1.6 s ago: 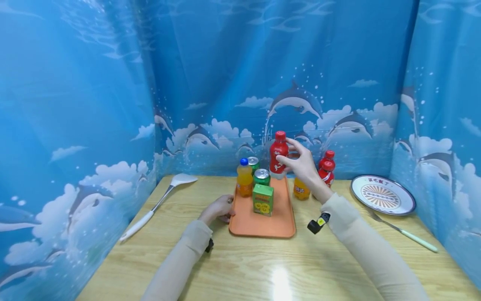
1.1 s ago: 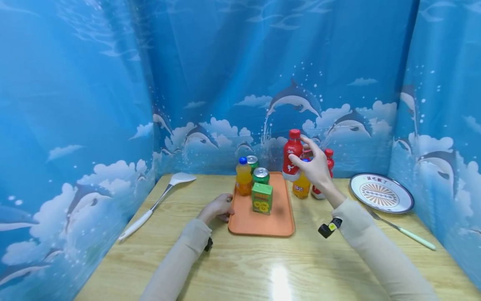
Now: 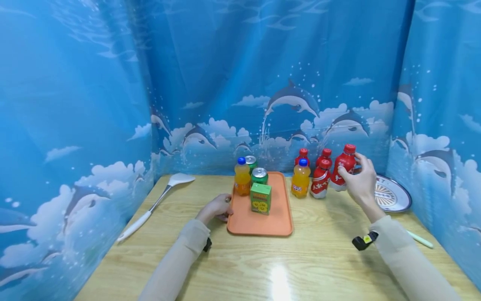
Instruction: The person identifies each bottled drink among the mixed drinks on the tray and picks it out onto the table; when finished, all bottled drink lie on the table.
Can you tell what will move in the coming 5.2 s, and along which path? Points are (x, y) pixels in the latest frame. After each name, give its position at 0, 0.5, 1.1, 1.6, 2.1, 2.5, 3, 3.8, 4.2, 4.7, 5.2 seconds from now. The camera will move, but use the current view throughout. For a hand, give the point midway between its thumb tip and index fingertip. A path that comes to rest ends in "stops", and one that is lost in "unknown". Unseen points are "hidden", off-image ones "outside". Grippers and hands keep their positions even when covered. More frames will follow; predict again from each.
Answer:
red drink bottle: (343, 168) (346, 174) (343, 179) stops
right hand: (347, 159) (350, 166) (346, 170) (346, 171) (349, 167) (333, 153) (280, 156) (250, 161) (244, 165) (241, 166) (240, 168)

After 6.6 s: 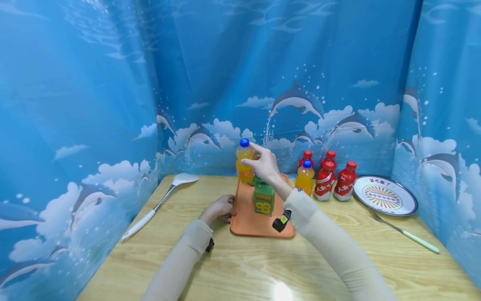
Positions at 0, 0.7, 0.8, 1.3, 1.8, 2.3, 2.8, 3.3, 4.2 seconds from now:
orange soda bottle with blue cap: (245, 162) (254, 162) (257, 163) (272, 166) (287, 168) (305, 174) (314, 185) (319, 190) (322, 194)
right hand: (244, 150) (257, 150) (259, 150) (273, 152) (289, 154) (305, 162) (316, 174) (321, 179) (324, 183)

